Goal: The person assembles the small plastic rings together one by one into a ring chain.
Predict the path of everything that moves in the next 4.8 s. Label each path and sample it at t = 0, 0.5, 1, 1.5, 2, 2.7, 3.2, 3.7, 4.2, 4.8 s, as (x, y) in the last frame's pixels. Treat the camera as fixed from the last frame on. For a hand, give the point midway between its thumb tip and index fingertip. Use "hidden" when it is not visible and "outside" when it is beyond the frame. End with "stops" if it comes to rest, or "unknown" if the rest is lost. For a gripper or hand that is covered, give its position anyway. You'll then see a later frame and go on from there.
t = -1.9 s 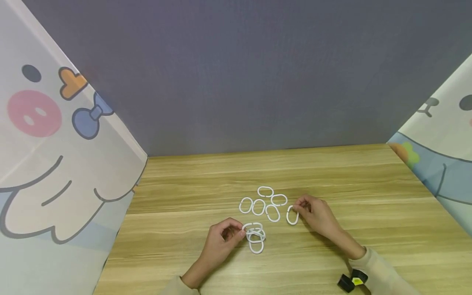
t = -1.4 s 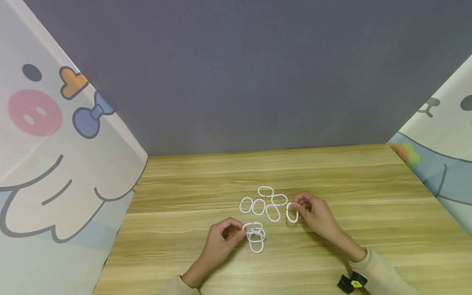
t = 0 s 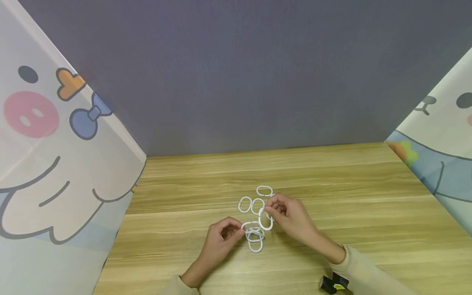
white plastic C-ring: (265, 219) (260, 224) (258, 228) (260, 221) (263, 217) (263, 219) (258, 222) (253, 227) stops
right hand: (266, 214) (260, 219) (258, 223) (261, 215) (268, 216) (270, 220) (266, 226) (261, 234) (261, 232) (270, 218)

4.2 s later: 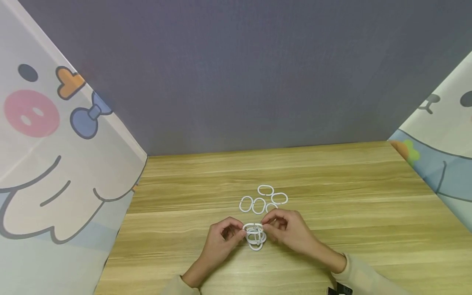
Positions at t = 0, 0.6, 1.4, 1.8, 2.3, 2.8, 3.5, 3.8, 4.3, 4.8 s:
right hand: (263, 232) (272, 218) (274, 215) (273, 215) (273, 216) (272, 215) (272, 219) (273, 218) stops

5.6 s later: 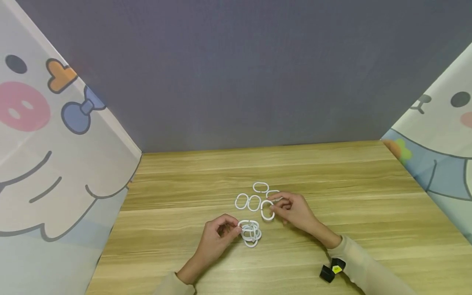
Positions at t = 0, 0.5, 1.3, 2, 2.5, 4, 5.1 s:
white plastic C-ring: (268, 210) (268, 207) (264, 215) (259, 222) (257, 224) (259, 224) (261, 216)
right hand: (270, 209) (270, 206) (267, 212) (262, 219) (259, 221) (258, 222) (267, 218)

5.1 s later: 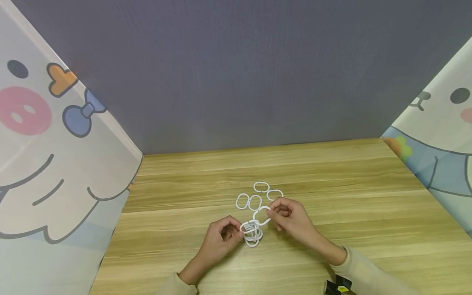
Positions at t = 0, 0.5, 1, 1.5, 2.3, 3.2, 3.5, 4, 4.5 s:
white plastic C-ring: (262, 216) (259, 218) (256, 222) (253, 227) (251, 229) hidden hidden hidden hidden
right hand: (268, 218) (267, 223) (263, 229) (260, 235) (258, 239) (263, 210) (261, 206) (258, 205) (255, 205)

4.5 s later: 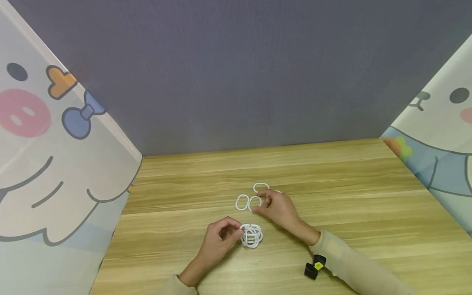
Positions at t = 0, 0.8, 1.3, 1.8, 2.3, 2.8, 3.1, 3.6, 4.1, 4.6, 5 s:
white plastic C-ring: (255, 204) (257, 205) (257, 205) (258, 206) (257, 208) (256, 208) (258, 206) (261, 206) (256, 217) (255, 221) (255, 223)
right hand: (255, 206) (256, 207) (256, 209) (258, 210) (257, 211) (258, 210) (260, 207) (264, 206) (260, 216) (258, 220) (257, 222)

